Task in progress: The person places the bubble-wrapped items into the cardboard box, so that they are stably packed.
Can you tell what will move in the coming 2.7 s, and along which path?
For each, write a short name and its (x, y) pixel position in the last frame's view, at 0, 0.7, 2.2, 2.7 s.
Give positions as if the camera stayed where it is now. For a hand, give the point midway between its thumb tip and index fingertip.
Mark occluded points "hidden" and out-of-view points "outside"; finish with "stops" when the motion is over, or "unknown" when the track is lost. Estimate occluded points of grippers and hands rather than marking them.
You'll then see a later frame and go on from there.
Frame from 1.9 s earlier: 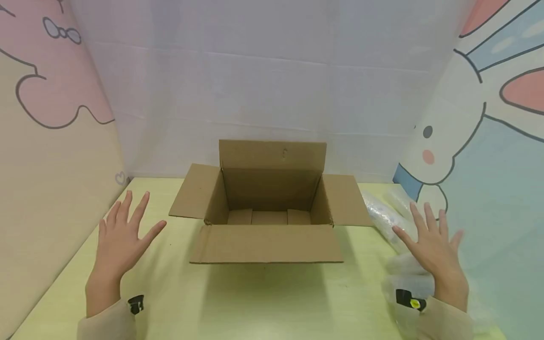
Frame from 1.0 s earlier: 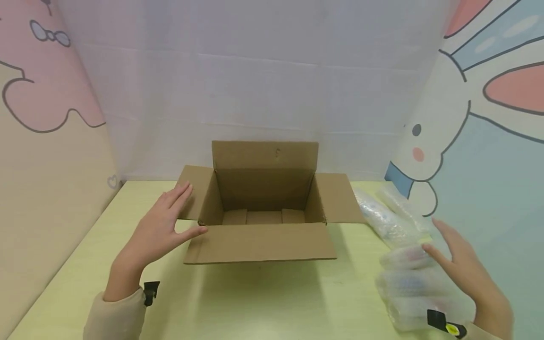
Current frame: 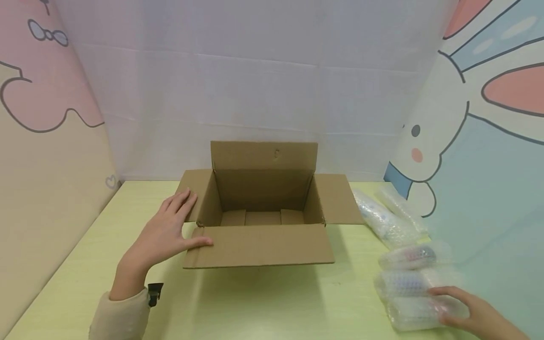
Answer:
bubble-wrapped item with pink and green print: (427, 313) (428, 311) (415, 210) (345, 174)
right hand: (428, 302) (429, 312) (419, 214) (355, 177)

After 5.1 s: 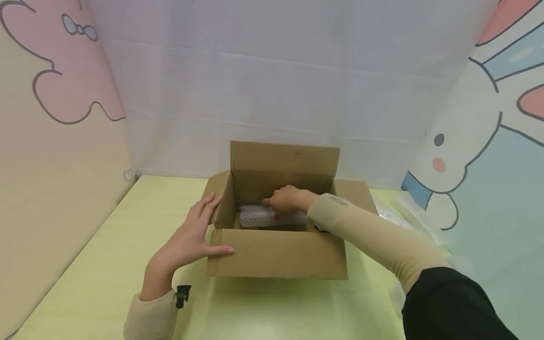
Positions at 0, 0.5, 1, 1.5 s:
right hand: (266, 213) (269, 213) (270, 199) (329, 177)

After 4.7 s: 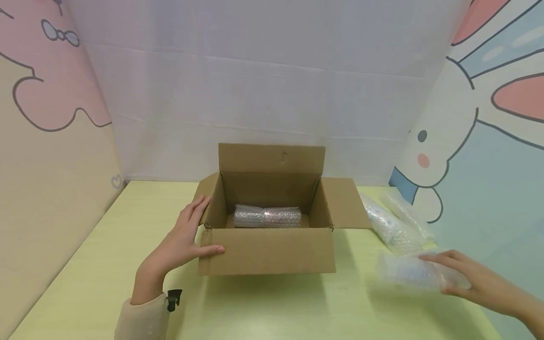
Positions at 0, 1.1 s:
bubble-wrapped blue and white item: (422, 274) (332, 178)
right hand: (428, 274) (343, 182)

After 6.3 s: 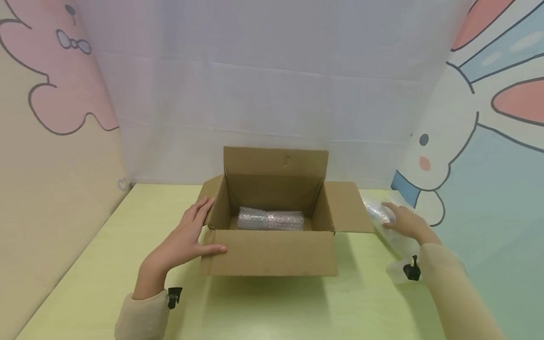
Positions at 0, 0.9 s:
large bubble-wrapped white item: (388, 225) (368, 153)
right hand: (380, 215) (372, 158)

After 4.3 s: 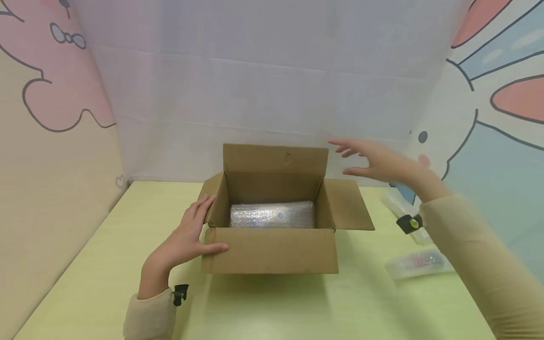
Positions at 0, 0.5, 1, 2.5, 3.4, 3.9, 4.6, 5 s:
bubble-wrapped red and dark item: (420, 263) (420, 263) (420, 263) (423, 226) (313, 174) (280, 186) (274, 196) (273, 197)
right hand: (334, 158) (390, 204) (406, 246) (418, 219) (305, 172) (268, 184) (262, 194) (261, 196)

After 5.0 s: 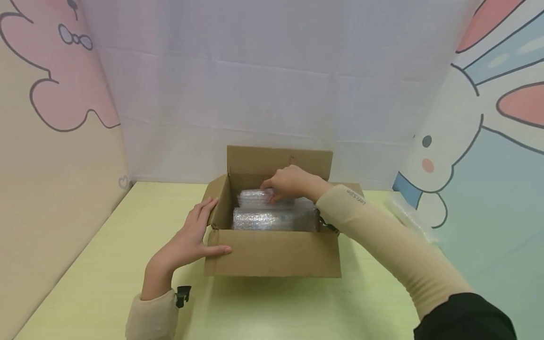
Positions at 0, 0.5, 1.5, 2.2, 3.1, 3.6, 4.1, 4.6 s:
slim bubble-wrapped pale item: (413, 219) (413, 219) (413, 219) (413, 219) (408, 218) (406, 220) (406, 175) (354, 163)
right hand: (265, 198) (270, 188) (384, 167) (407, 207) (407, 224) (405, 223) (407, 182) (360, 174)

